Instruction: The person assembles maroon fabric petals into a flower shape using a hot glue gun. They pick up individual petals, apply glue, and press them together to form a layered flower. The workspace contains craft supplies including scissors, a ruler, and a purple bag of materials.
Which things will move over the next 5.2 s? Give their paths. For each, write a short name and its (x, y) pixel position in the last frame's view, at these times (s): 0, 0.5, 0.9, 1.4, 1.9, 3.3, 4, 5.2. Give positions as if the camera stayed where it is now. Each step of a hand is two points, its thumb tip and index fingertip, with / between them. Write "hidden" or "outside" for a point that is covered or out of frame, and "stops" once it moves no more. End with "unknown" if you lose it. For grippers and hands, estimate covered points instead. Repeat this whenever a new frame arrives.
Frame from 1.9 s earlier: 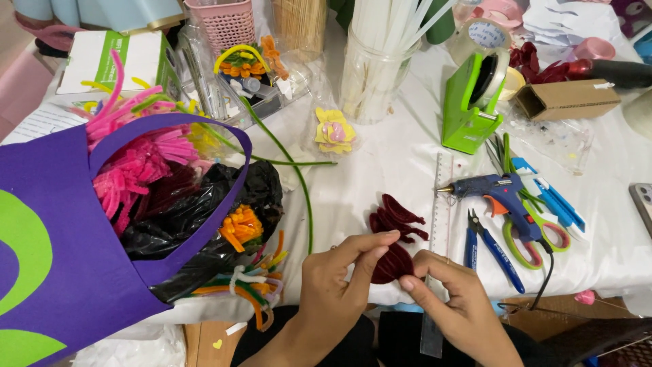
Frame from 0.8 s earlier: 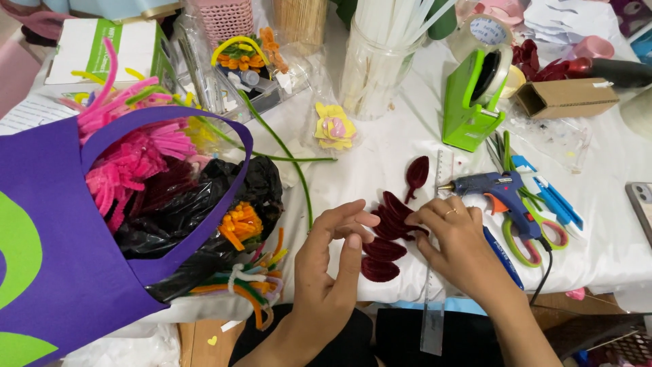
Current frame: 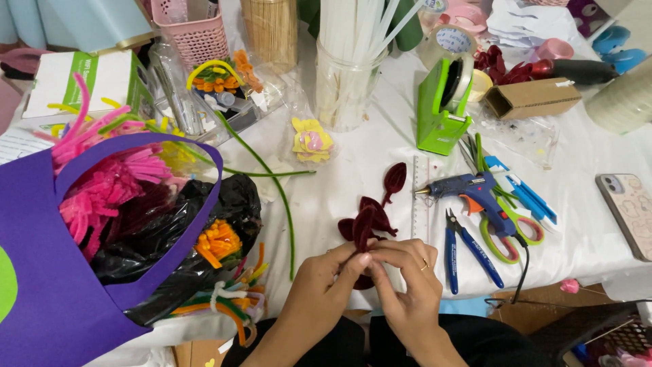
blue hot glue gun: (475, 190) (475, 190) (475, 190) (465, 188) (459, 204) stops
maroon petal: (363, 228) (359, 230) (347, 230) (347, 230) (347, 230) (347, 230) (347, 230) (297, 222)
maroon petal: (356, 256) (356, 256) (356, 256) (356, 256) (356, 256) (369, 262) (370, 270) (402, 211)
left hand: (364, 255)/(377, 254) (342, 239)/(355, 222) (307, 232)/(320, 213) (344, 256)/(346, 242) (337, 258)/(339, 249) (355, 271)/(371, 241) (306, 240)/(309, 204) (306, 239)/(298, 200)
right hand: (372, 259)/(369, 258) (406, 241)/(391, 235) (492, 217)/(490, 212) (480, 222)/(496, 198) (432, 248)/(429, 243) (381, 266)/(388, 245) (388, 264)/(380, 257) (413, 225)/(423, 214)

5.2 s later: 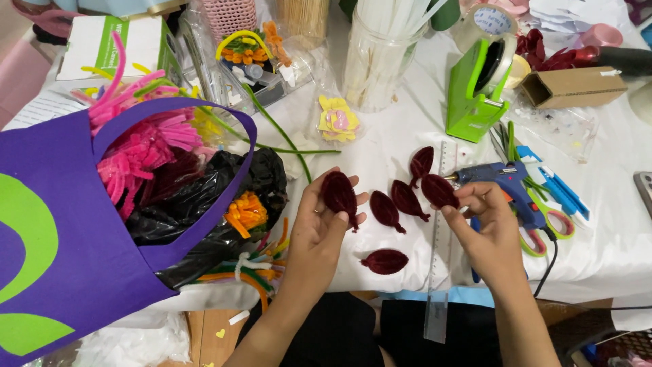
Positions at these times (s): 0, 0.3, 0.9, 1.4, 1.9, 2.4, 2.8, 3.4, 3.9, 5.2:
maroon petal: (422, 162) (422, 162) (422, 162) (422, 162) (409, 198) (394, 240) (385, 251) stops
maroon petal: (406, 199) (406, 199) (406, 199) (412, 146) (393, 155) (402, 211) (403, 218) (415, 239) stops
maroon petal: (339, 194) (345, 196) (339, 219) stops
maroon petal: (384, 209) (384, 209) (382, 208) (399, 207) stops
maroon petal: (439, 192) (460, 198) (453, 215) (445, 231) stops
maroon petal: (386, 262) (386, 262) (386, 262) (368, 224) (370, 235) (353, 220) (355, 210) (438, 262) (437, 261) (421, 303)
left hand: (345, 212)/(338, 173) (345, 212)/(328, 166) (386, 262)/(357, 251) (349, 220)/(354, 210) (353, 240)/(345, 218) (333, 213)/(344, 197) (353, 227)/(357, 218) (418, 281)/(417, 275) (410, 272)/(402, 293) (418, 287)/(430, 269)
right hand: (448, 207)/(458, 197) (471, 217)/(477, 206) (393, 235)/(387, 214) (436, 160)/(433, 144) (422, 165)/(416, 163) (388, 222)/(380, 219) (424, 250)/(428, 249) (418, 259)/(410, 247) (441, 263)/(445, 246) (432, 268)/(428, 264)

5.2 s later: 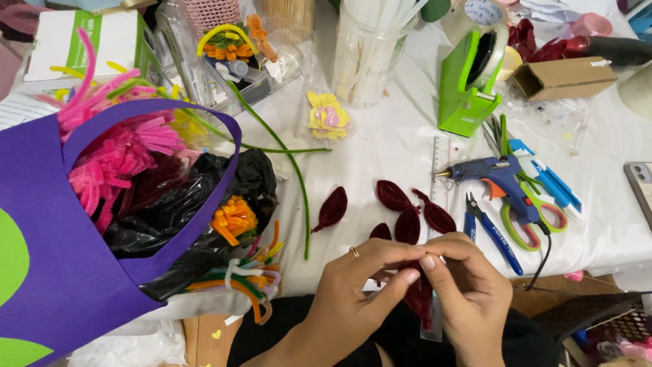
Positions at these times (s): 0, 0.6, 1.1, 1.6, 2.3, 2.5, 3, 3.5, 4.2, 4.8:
blue hot glue gun: (494, 172) (494, 172) (510, 168) (586, 212) (501, 289) (495, 288) (498, 291) (497, 280) (496, 276) (503, 281)
maroon petal: (416, 288) (395, 260) (392, 261) (391, 256) (395, 255) (392, 255) (389, 253) (386, 249) stops
left hand: (413, 272)/(424, 254) (392, 257)/(405, 231) (387, 251)/(400, 235) (386, 246)/(396, 238) (385, 244)/(383, 244) (383, 243)/(382, 242) (380, 240)/(379, 242) (376, 236)/(379, 238) stops
right hand: (427, 255)/(422, 250) (527, 211)/(535, 180) (518, 200)/(527, 186) (556, 249)/(530, 221) (466, 295)/(459, 286) (461, 298)/(465, 296) (463, 299)/(453, 284) (471, 296)/(465, 282) (463, 293)/(465, 252) (476, 302)/(474, 287)

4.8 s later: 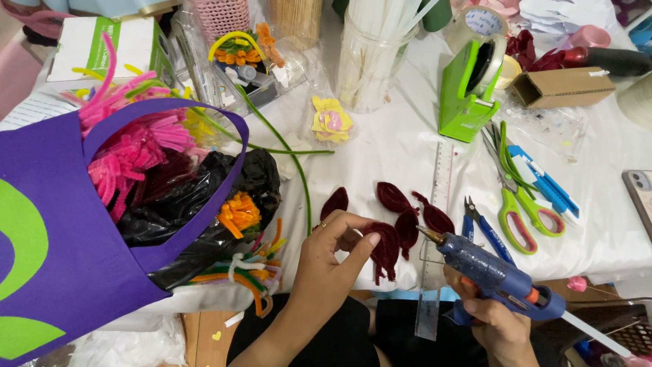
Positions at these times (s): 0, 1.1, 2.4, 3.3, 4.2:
blue hot glue gun: (496, 278) (489, 280) (508, 283) (535, 279) (597, 242)
maroon petal: (384, 247) (380, 243) (364, 205) (402, 215) (458, 224)
left hand: (375, 235)/(376, 235) (370, 233)/(374, 233) (355, 196)/(355, 190) (388, 205)/(391, 202) (450, 211)/(446, 212)
right hand: (472, 303)/(471, 288) (468, 301)/(457, 275) (490, 306)/(478, 294) (517, 309)/(501, 289) (572, 269)/(552, 258)

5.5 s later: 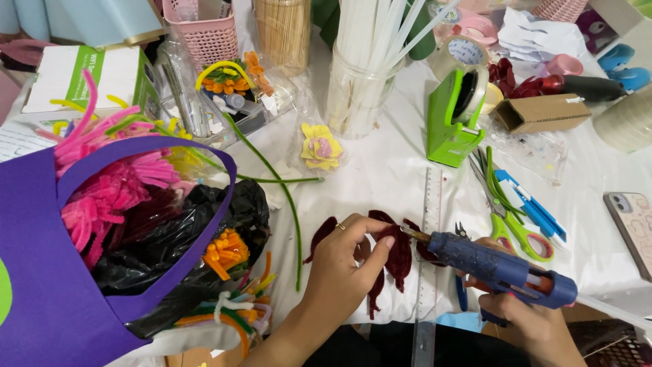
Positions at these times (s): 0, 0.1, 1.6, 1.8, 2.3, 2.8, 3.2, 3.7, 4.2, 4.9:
left hand: (388, 241)/(391, 236) (388, 241)/(392, 236) (384, 239)/(389, 232) (383, 239)/(389, 230) (382, 239)/(388, 229) (380, 237)/(387, 229) (378, 236)/(384, 228) (381, 237)/(385, 228) (380, 236)/(385, 230) (376, 232)/(382, 226)
right hand: (483, 298)/(468, 279) (483, 296)/(470, 281) (483, 295)/(465, 281) (473, 287)/(466, 282) (481, 292)/(472, 289) (464, 299)/(479, 300) (479, 300)/(481, 302) (480, 296)/(465, 284) (477, 297)/(466, 283) (475, 303)/(475, 304)

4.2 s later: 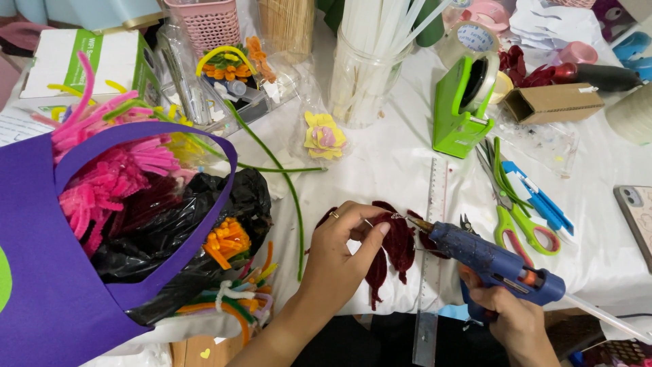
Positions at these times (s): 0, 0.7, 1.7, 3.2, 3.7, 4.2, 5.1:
blue hot glue gun: (494, 263) (495, 269) (487, 273) (496, 282) (540, 221) (537, 216) (537, 216)
maroon petal: (398, 241) (397, 237) (393, 234) (390, 224) stops
left hand: (384, 227)/(389, 221) (380, 223)/(386, 217) (378, 220)/(382, 215) (376, 217)/(380, 212) (379, 219)/(379, 211) (379, 222)/(383, 217) (376, 220)/(378, 209)
right hand: (480, 290)/(470, 276) (479, 295)/(478, 297) (475, 298)/(460, 286) (486, 311)/(482, 260) (543, 233)/(532, 229) (553, 239)/(561, 228) (412, 266)/(423, 274)

